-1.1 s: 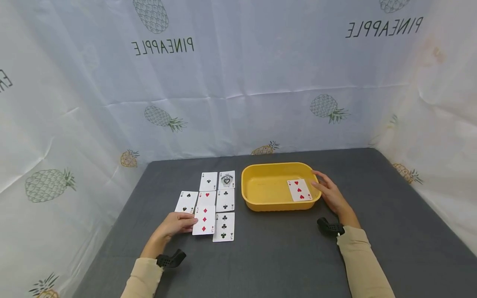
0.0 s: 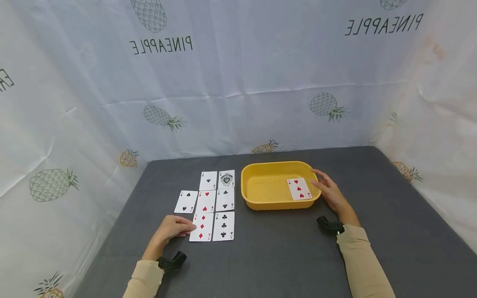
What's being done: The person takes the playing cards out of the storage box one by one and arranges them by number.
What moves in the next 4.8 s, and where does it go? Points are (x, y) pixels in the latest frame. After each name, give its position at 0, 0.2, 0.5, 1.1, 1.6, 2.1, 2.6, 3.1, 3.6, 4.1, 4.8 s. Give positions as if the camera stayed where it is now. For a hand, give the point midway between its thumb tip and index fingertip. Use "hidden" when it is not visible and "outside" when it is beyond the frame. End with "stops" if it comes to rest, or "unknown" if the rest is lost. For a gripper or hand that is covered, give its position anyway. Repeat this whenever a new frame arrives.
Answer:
left hand: (192, 231) (192, 230) (191, 230) (195, 222) (213, 209) (242, 195) (265, 186) (284, 184) (293, 185) (296, 185) (293, 189)

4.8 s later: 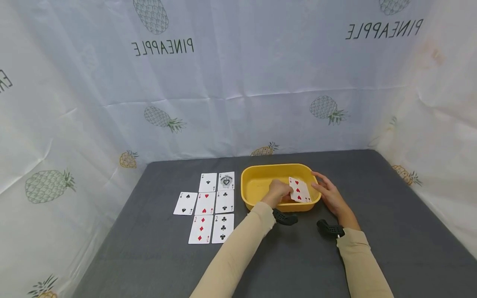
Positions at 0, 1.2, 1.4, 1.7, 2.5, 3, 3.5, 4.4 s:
three of hearts playing card: (299, 190) (282, 176) (274, 176) (261, 177) (220, 197) (195, 213) (181, 222) (179, 230)
left hand: (294, 192) (275, 179) (266, 178) (252, 180) (210, 200) (183, 218) (170, 228) (166, 237)

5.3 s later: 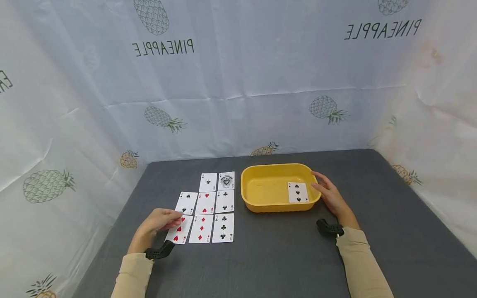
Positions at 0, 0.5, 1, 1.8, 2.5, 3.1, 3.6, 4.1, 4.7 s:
left hand: (180, 221) (211, 199) (246, 188) (282, 189) (290, 189) (296, 189) (297, 196) (295, 194) (293, 190)

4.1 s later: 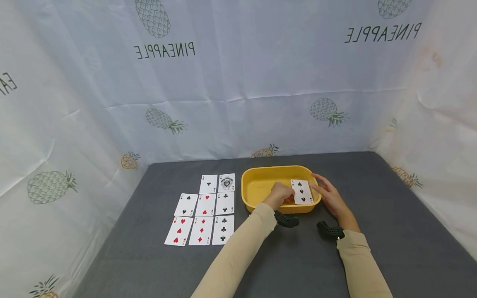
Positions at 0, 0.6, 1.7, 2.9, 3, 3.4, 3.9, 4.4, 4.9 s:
three of spades playing card: (302, 192) (301, 189) (282, 182) (245, 188) (243, 189) (232, 189) (212, 197) (187, 207) (171, 218)
left hand: (295, 196) (293, 192) (275, 185) (235, 191) (233, 192) (221, 191) (201, 199) (176, 212) (160, 223)

